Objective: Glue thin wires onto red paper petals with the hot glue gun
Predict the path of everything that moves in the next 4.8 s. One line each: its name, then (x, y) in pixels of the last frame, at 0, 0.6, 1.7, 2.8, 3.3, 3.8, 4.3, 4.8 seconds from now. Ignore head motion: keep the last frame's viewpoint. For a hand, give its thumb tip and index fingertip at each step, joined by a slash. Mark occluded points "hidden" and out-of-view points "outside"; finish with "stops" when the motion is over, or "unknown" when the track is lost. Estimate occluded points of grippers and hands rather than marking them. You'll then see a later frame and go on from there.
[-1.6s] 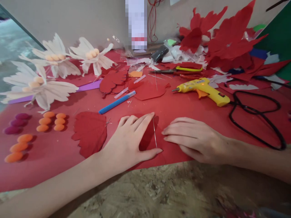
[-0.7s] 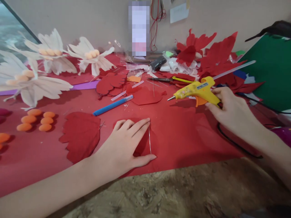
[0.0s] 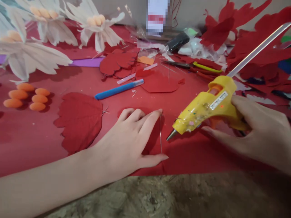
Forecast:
yellow hot glue gun: (211, 106) (206, 111) (209, 103) (218, 105) (210, 108) (214, 109) (212, 112) (211, 105)
left hand: (168, 158)/(159, 113) (168, 160)/(162, 114) (169, 161)/(161, 113) (171, 160)/(165, 117) (168, 158)/(158, 115) (170, 158)/(163, 115) stops
right hand: (204, 125)/(214, 111) (201, 129)/(206, 115) (204, 119)/(212, 113) (201, 129)/(226, 117) (196, 130)/(225, 125) (199, 132)/(234, 127) (201, 134)/(230, 127) (198, 126)/(223, 118)

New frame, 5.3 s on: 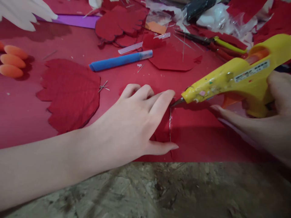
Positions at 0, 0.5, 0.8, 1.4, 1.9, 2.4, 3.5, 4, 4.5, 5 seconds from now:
yellow hot glue gun: (241, 75) (238, 79) (239, 85) (239, 91) (250, 72) (265, 63) (253, 72) stops
red paper petal with wire: (163, 126) (163, 126) (163, 126) (163, 126) (163, 126) (163, 126) (162, 133) (162, 129) stops
left hand: (182, 144)/(171, 95) (180, 144)/(172, 96) (178, 145)/(169, 95) (181, 145)/(171, 93) (176, 147)/(170, 94) (170, 143)/(170, 95) (168, 178)/(170, 116) (173, 180)/(172, 123) (172, 175)/(179, 124) (158, 138)/(160, 120)
right hand: (214, 103)/(252, 101) (215, 108)/(241, 101) (216, 111)/(242, 102) (216, 115)/(232, 96) (220, 104)/(247, 78) (248, 96)/(258, 72) (250, 94)/(240, 88) (188, 131)/(167, 113) (187, 132)/(170, 111) (193, 164)/(172, 145)

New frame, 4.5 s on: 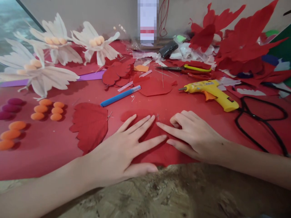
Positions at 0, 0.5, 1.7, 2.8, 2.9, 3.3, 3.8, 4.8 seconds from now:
left hand: (158, 170)/(164, 135) (150, 147)/(152, 133) (159, 166)/(158, 129) (162, 155)/(157, 129) (161, 156)/(156, 129) (161, 157)/(156, 129) (156, 167)/(158, 158) (164, 164)/(154, 122)
right hand: (168, 140)/(158, 125) (174, 162)/(163, 151) (174, 142)/(164, 138) (174, 142)/(165, 139) (175, 142)/(165, 140) (174, 142)/(164, 139) (174, 143)/(163, 140) (180, 90)/(175, 97)

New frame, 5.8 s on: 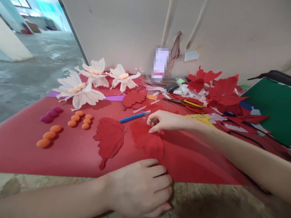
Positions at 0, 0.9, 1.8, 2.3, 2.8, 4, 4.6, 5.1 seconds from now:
red paper petal with wire: (146, 139) (104, 130) stops
red paper petal: (160, 107) (160, 107) (162, 112) (155, 121) (151, 134) (147, 126) (142, 132) (142, 130)
scissors with red and yellow handles: (184, 103) (184, 103) (184, 103) (184, 103) (184, 103) (184, 103) (193, 96) (203, 87)
blue pen-shaped tool: (135, 117) (132, 116) (134, 110) stops
left hand: (172, 208)/(168, 193) (164, 168)/(160, 143) (164, 164)/(159, 142) (153, 125)/(144, 108) (154, 137)/(150, 135) (146, 119)/(140, 117) (136, 122)/(138, 120) (151, 124)/(145, 119)
right hand: (150, 134)/(151, 129) (141, 116)/(139, 113) (159, 109)/(159, 111) (158, 108)/(158, 109) (166, 95)/(165, 97) (189, 106)/(188, 102) unknown

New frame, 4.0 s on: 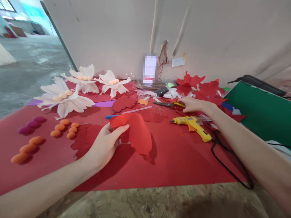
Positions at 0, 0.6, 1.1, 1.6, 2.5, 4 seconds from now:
red paper petal: (135, 132) (132, 138) (131, 137) (130, 137) (131, 136) (116, 79)
scissors with red and yellow handles: (175, 105) (181, 99) (189, 91) hidden hidden (172, 121)
left hand: (133, 125)/(128, 123) (124, 128)/(126, 127) (138, 130)/(134, 125) (137, 131)/(133, 125) (138, 130)/(133, 124) (117, 78)/(116, 76)

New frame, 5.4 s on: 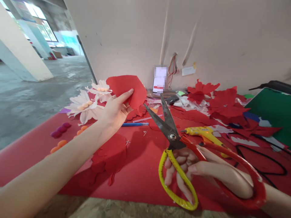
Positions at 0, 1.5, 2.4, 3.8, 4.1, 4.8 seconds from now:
red paper petal: (130, 91) (139, 98) (149, 110) (153, 117) (155, 119) (151, 114)
scissors with red and yellow handles: (177, 144) (178, 137) (176, 139) (178, 142) (180, 141) (196, 109)
left hand: (135, 90)/(130, 90) (143, 97)/(141, 98) (155, 107)/(152, 109) (162, 116)/(155, 122) (165, 119)/(161, 122) (156, 113)/(154, 115)
right hand: (186, 173)/(183, 188) (183, 166)/(169, 163) (177, 169)/(164, 171) (178, 181)/(165, 165) (175, 157)/(176, 177) (187, 114)/(198, 114)

